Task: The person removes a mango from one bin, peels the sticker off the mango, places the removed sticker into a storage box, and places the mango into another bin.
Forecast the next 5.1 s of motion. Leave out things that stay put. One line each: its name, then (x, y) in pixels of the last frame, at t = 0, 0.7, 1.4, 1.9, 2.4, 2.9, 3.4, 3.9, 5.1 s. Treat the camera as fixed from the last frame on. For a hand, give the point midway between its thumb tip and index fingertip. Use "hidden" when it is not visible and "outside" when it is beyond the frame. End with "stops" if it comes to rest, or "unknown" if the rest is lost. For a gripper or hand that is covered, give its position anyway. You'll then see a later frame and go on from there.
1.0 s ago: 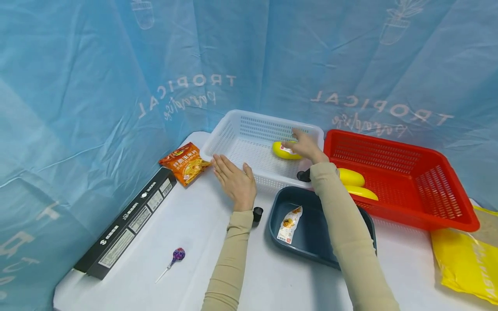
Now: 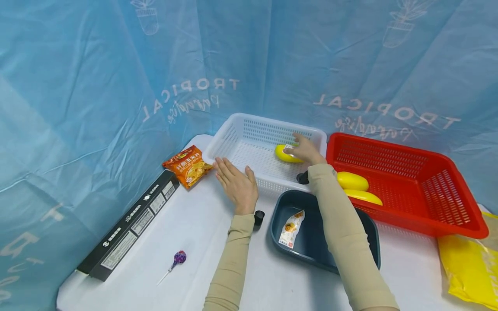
yellow mango: (290, 154) (290, 154) (288, 157) (283, 160) (280, 156) (276, 146) (277, 143) (281, 144) (299, 172)
white and orange fruit sticker: (291, 149) (290, 149) (287, 153) (283, 157) (280, 153) (277, 143) (278, 141) (282, 144) (302, 174)
right hand: (283, 143) (283, 149) (281, 155) (278, 160) (275, 155) (272, 147) (274, 144) (279, 146) (297, 176)

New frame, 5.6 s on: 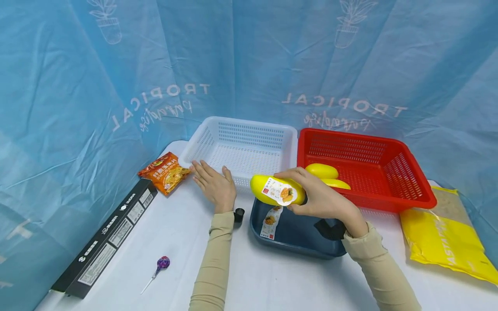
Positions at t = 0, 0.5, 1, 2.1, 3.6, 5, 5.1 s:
yellow mango: (278, 190) (290, 208) (295, 224) (289, 277) (288, 284) stops
white and orange fruit sticker: (280, 192) (294, 210) (300, 226) (296, 278) (297, 288) (293, 289) (293, 288)
right hand: (276, 194) (290, 211) (295, 226) (289, 274) (287, 273) (287, 279) (288, 280)

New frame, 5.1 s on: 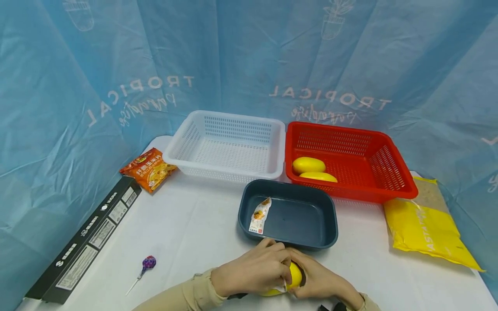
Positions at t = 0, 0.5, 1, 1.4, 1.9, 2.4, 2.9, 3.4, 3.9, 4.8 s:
white and orange fruit sticker: (281, 283) (280, 286) (277, 286) (271, 282) (264, 274) (278, 246) (280, 227) (276, 223) (273, 225) (272, 225)
left hand: (282, 283) (282, 281) (285, 281) (280, 277) (270, 270) (274, 235) (272, 222) (273, 224) (277, 231) (273, 232)

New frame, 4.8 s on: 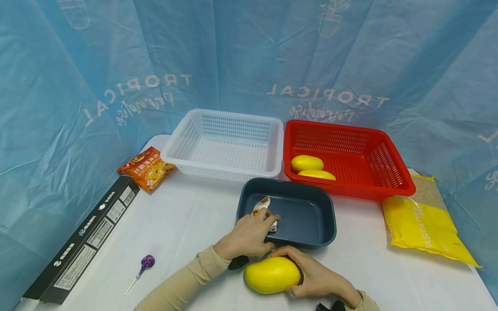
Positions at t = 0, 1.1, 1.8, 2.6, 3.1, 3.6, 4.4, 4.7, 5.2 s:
yellow mango: (273, 275) (273, 275) (272, 275) (272, 275) (272, 275) (272, 276) (276, 274) (278, 276) (290, 269)
left hand: (271, 230) (273, 224) (288, 218) (294, 179) (298, 169) (297, 162) unknown
right hand: (273, 270) (273, 270) (272, 270) (273, 270) (273, 270) (273, 271) (276, 269) (278, 270) (292, 261)

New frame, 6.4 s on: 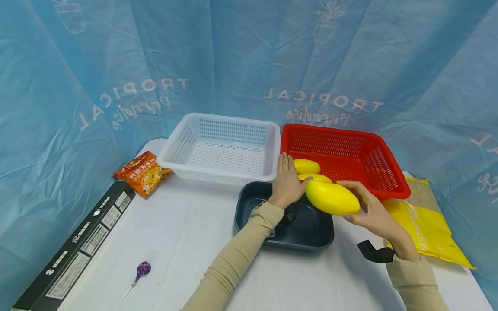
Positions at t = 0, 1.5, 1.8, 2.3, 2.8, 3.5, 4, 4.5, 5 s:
yellow mango: (332, 198) (331, 154) (329, 148) (329, 141) (325, 140) (321, 139) (314, 140) (312, 145) (309, 145)
right hand: (333, 199) (330, 155) (329, 148) (329, 140) (325, 140) (319, 138) (314, 140) (311, 143) (308, 143)

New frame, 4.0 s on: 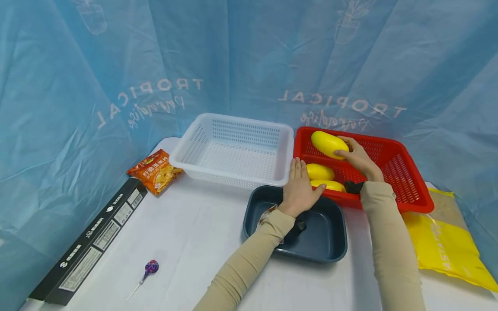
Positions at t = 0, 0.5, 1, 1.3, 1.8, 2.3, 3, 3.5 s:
yellow mango: (330, 145) (327, 150) (324, 150) (322, 152) (320, 154) (319, 155) (319, 156) (321, 159)
right hand: (330, 144) (326, 147) (323, 147) (320, 149) (319, 151) (319, 152) (319, 151) (330, 147)

